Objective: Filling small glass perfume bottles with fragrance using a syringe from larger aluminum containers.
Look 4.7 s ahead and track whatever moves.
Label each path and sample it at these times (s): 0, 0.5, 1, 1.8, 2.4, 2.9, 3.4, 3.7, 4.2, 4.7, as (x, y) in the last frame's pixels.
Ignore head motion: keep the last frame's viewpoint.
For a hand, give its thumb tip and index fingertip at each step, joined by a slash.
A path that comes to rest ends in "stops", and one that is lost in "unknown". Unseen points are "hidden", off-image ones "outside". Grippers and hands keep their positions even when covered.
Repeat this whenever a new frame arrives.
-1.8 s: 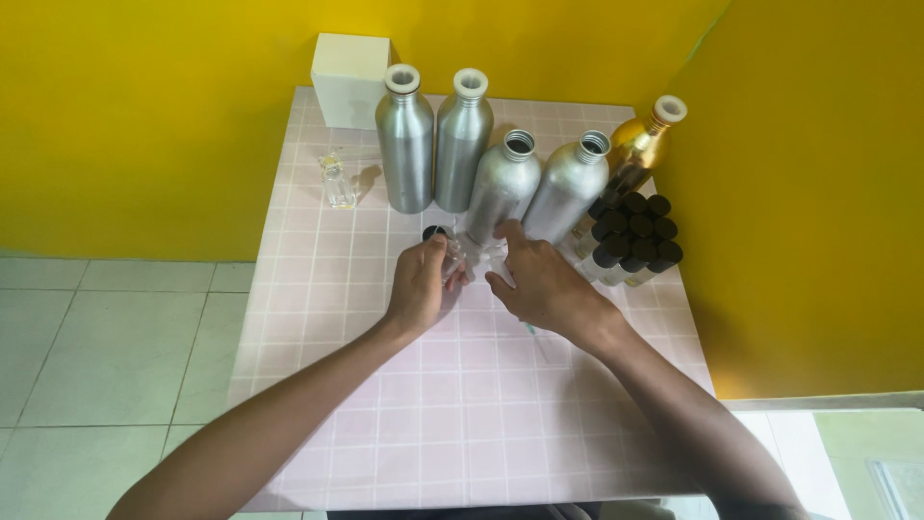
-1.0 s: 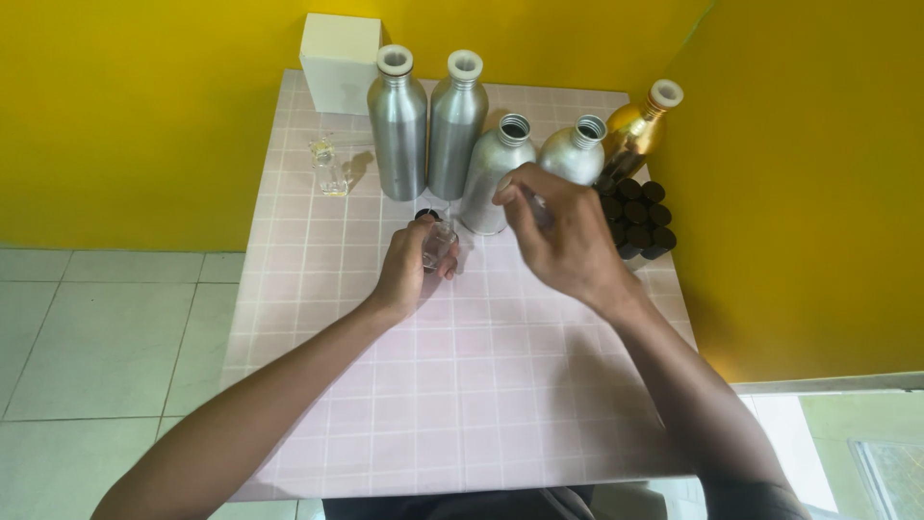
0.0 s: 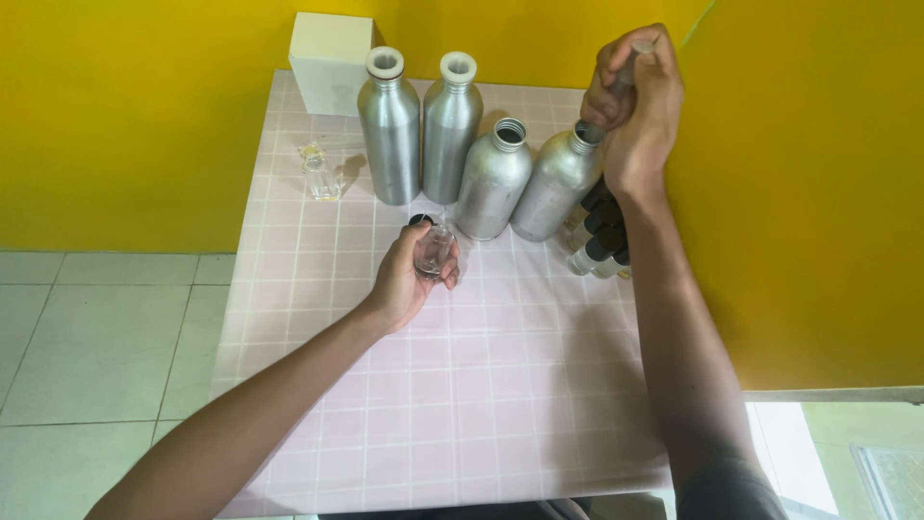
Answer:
small clear glass perfume bottle: (433, 248) (434, 250) (451, 262) (455, 265) (456, 268) (456, 266) (460, 270) (470, 284) (478, 280) (483, 287)
plastic syringe with green needle hub: (618, 87) (612, 86) (606, 87) (639, 78) (631, 80) (626, 77) (750, 90) (612, 165) (583, 187) (578, 195)
left hand: (425, 223)/(452, 249) (426, 227)/(451, 247) (449, 237)/(471, 265) (455, 238)/(473, 270) (456, 241)/(472, 269) (456, 241)/(473, 269) (461, 247)/(482, 275) (470, 258)/(488, 290) (485, 279)/(494, 274) (481, 255)/(504, 287)
right hand: (643, 55)/(620, 64) (639, 52)/(604, 55) (630, 56)/(598, 67) (682, 48)/(653, 49) (664, 52)/(625, 59) (684, 32)/outside (788, 89)/(738, 87) (707, 124)/(634, 172) (650, 129)/(606, 189) (632, 141)/(598, 184)

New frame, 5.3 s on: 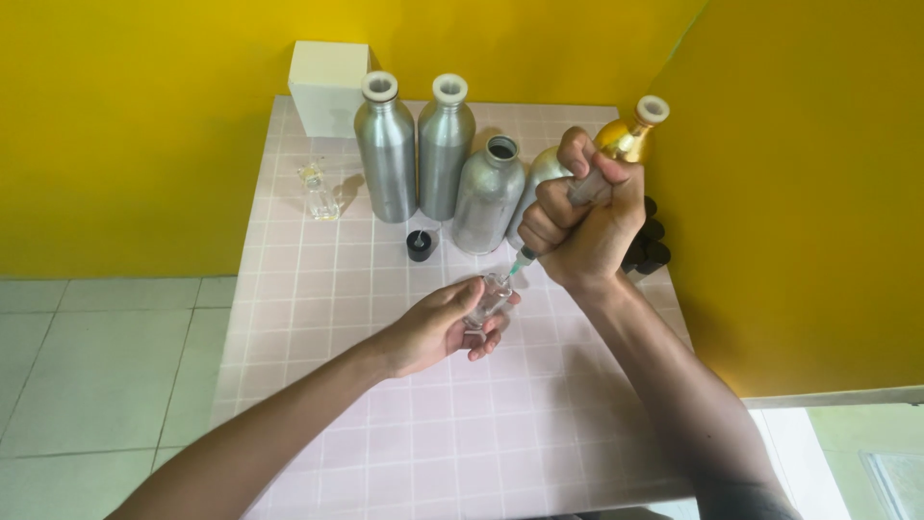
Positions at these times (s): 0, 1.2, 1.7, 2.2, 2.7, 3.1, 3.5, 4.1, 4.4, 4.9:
small clear glass perfume bottle: (488, 300) (485, 298) (489, 303) (491, 305) (487, 301) (464, 295) (460, 286) stops
plastic syringe with green needle hub: (569, 207) (513, 216) (525, 202) (541, 198) (551, 210) (700, 88) (645, 59) (593, 108) (594, 111) (609, 101)
left hand: (482, 283)/(509, 299) (472, 282)/(507, 298) (477, 284)/(515, 303) (481, 285)/(518, 307) (476, 283)/(510, 302) (456, 270)/(483, 300) (454, 264)/(475, 293) stops
right hand: (604, 159)/(584, 169) (538, 179)/(509, 172) (550, 165)/(517, 161) (567, 152)/(543, 163) (591, 151)/(571, 181) (770, 48)/(722, 75) (701, 21)/(666, 36) (615, 78)/(588, 86) (619, 81)/(589, 85) (636, 71)/(611, 69)

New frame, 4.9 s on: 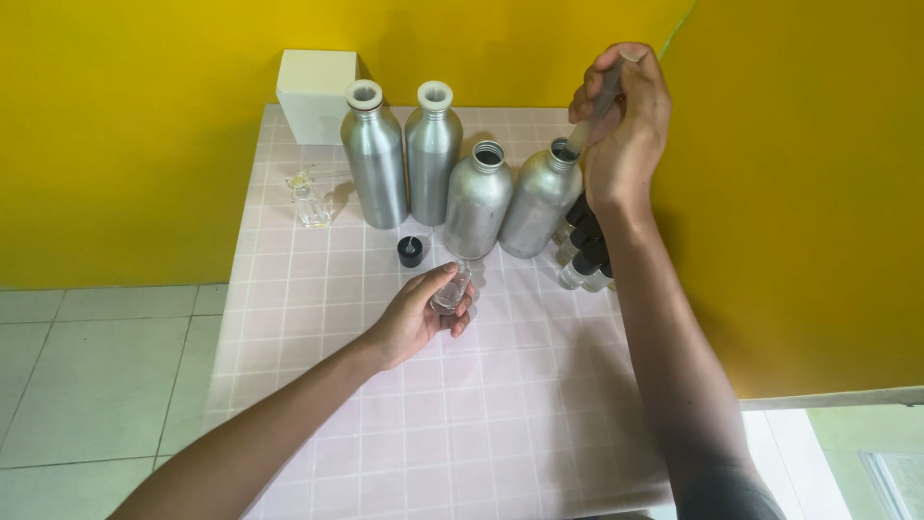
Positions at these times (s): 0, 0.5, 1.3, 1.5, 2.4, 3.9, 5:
small clear glass perfume bottle: (450, 289) (452, 293) (455, 293) (456, 292) (457, 291) (473, 305) (479, 300)
plastic syringe with green needle hub: (602, 101) (585, 104) (596, 101) (601, 96) (608, 81) (572, 206) (566, 213)
left hand: (451, 268)/(470, 295) (454, 272)/(470, 293) (457, 274)/(470, 292) (458, 273)/(470, 294) (461, 274)/(472, 295) (473, 292)/(481, 299) (479, 300)/(487, 298)
right hand: (629, 71)/(604, 68) (608, 72)/(579, 77) (625, 65)/(592, 79) (629, 65)/(594, 76) (653, 43)/(614, 23) (627, 153)/(593, 210) (607, 164)/(591, 211)

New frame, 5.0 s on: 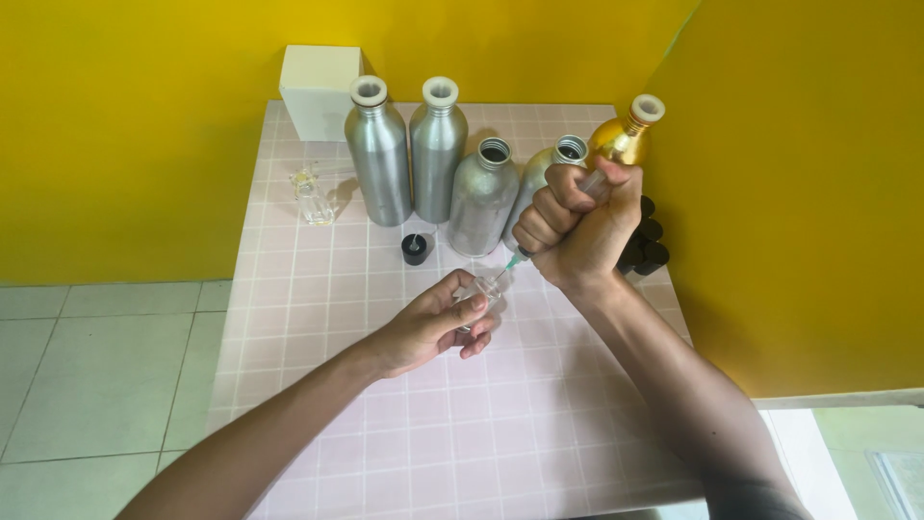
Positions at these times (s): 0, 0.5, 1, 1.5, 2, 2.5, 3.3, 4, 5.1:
small clear glass perfume bottle: (481, 298) (480, 303) (481, 309) (488, 319) (459, 307) stops
plastic syringe with green needle hub: (569, 209) (564, 209) (525, 202) (531, 210) (613, 131) (602, 96) (594, 104) (604, 94) (605, 93)
left hand: (480, 297)/(489, 296) (472, 288)/(498, 303) (475, 291)/(499, 308) (483, 299)/(510, 318) (466, 290)/(482, 310) (464, 287)/(478, 307) (455, 267)/(480, 303) stops
right hand: (610, 160)/(594, 208) (597, 167)/(586, 207) (543, 177)/(523, 170) (545, 170)/(521, 177) (662, 112)/(647, 109) (624, 86)/(607, 75) (615, 74)/(587, 84) (630, 60)/(600, 69) (637, 55)/(602, 67)

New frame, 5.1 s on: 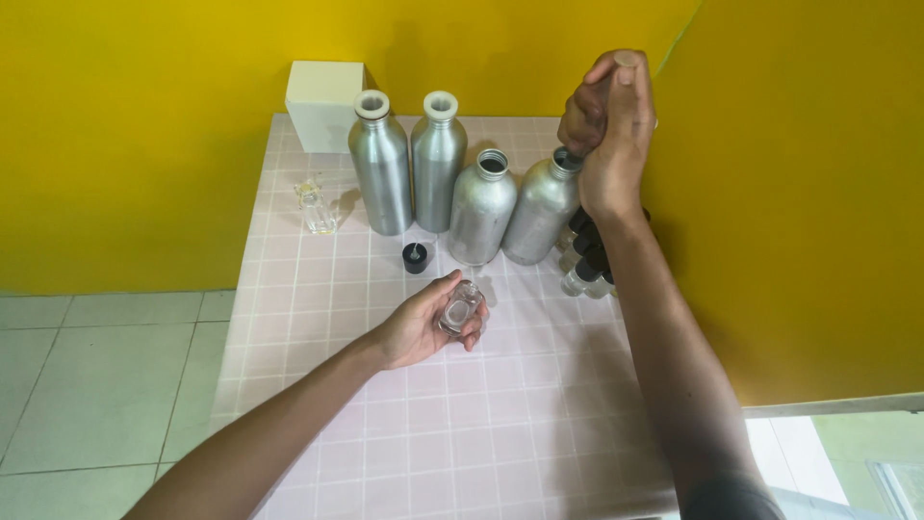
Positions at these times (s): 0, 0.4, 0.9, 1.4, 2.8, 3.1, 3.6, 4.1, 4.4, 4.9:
small clear glass perfume bottle: (458, 308) (459, 309) (461, 306) (461, 310) (482, 312) (478, 309) (477, 314) (481, 312) (480, 306) (485, 326)
plastic syringe with green needle hub: (599, 105) (598, 102) (602, 90) (633, 78) (581, 218) (580, 219) (576, 220) (577, 218) (572, 220) (555, 220)
left hand: (455, 271)/(485, 312) (457, 274)/(486, 313) (458, 274)/(486, 314) (466, 287)/(483, 313) (476, 292)/(501, 304) (482, 303)/(491, 304) (469, 283)/(495, 307) (472, 289)/(496, 308) (481, 306)/(497, 307) (491, 330)/(496, 312)
right hand: (629, 70)/(596, 81) (629, 70)/(591, 74) (614, 77)/(588, 63) (687, 57)/(607, 61) (638, 172)/(605, 225) (634, 176)/(606, 224) (624, 180)/(602, 225) (621, 182)/(604, 225) (613, 183)/(600, 225) (601, 175)/(579, 219)

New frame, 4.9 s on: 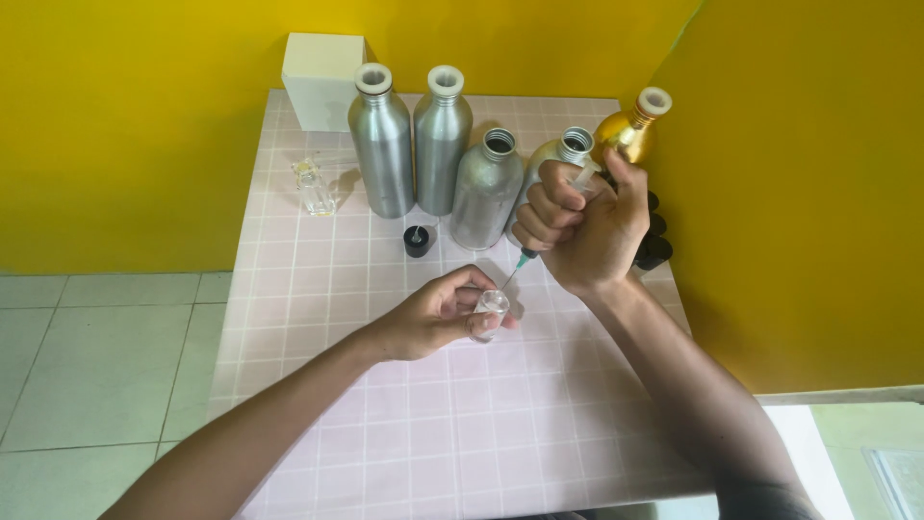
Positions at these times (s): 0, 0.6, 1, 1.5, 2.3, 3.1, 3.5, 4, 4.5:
small clear glass perfume bottle: (488, 313) (478, 294) stops
plastic syringe with green needle hub: (563, 204) (633, 105) (642, 73) (692, 42) (619, 72) (598, 94) stops
left hand: (494, 318)/(499, 299) (484, 316)/(478, 278) (485, 319)/(478, 284) (482, 318)/(478, 281) (483, 323)/(472, 258) (485, 317)/(478, 281) stops
right hand: (614, 157)/(589, 203) (678, 59)/(636, 57) (677, 14)/(626, 32) (735, 23)/(711, 7) (653, 34)/(616, 40) (620, 64)/(597, 80) (615, 65)/(582, 78) stops

